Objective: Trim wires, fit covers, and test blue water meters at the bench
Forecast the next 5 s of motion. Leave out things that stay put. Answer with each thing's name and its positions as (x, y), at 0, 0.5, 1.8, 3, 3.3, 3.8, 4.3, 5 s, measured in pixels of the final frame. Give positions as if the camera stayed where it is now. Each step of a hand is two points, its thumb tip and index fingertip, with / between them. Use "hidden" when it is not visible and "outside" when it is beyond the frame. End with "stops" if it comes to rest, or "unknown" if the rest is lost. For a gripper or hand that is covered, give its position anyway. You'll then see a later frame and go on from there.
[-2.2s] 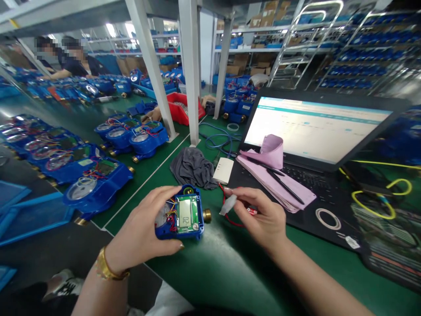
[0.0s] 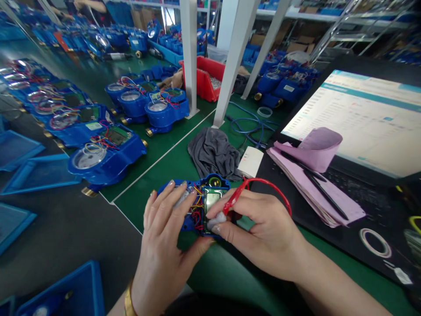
left hand: (208, 228)/(199, 196) (207, 228)/(199, 196) (200, 225)/(197, 196) (199, 226)/(196, 196) (199, 225)/(197, 196) (199, 226)/(196, 196) (197, 224)/(196, 196) (199, 227)/(195, 197)
right hand: (214, 218)/(209, 223) (214, 219)/(210, 226) (217, 220)/(210, 226) (218, 223)/(211, 230) stops

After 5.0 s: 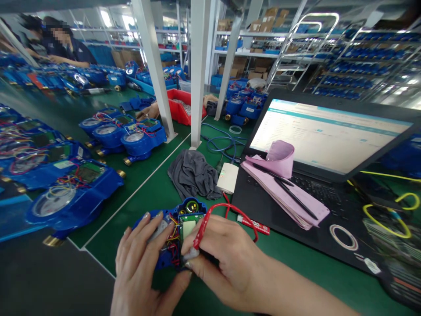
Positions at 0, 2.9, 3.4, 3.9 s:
blue water meter with open circuit board: (174, 238) (197, 252) (206, 269) (217, 289)
red test cable with grey probe: (199, 237) (197, 180) stops
left hand: (179, 261)/(172, 228) (202, 290)/(199, 258) unknown

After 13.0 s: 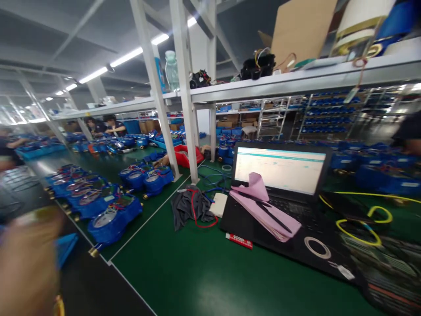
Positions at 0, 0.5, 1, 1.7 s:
blue water meter with open circuit board: (114, 219) (121, 216) (164, 257) (180, 263)

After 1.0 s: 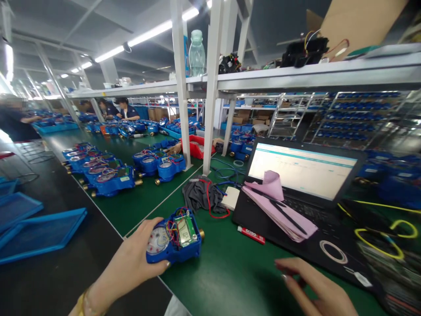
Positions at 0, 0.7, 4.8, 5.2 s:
blue water meter with open circuit board: (174, 239) (193, 246) (200, 247) (199, 247)
left hand: (160, 258)/(161, 222) (177, 244)/(178, 249) (193, 232)/(198, 226) (192, 233)/(197, 226)

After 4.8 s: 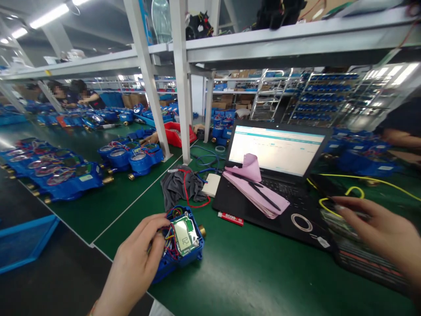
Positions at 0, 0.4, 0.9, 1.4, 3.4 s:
blue water meter with open circuit board: (176, 244) (176, 244) (177, 244) (176, 245) (163, 248)
red test cable with grey probe: (185, 175) (185, 175) (185, 175) (181, 168) (199, 215)
left hand: (161, 233)/(170, 225) (162, 233)/(168, 224) (161, 234)/(169, 227) (156, 229)/(163, 218) (68, 249)/(50, 228)

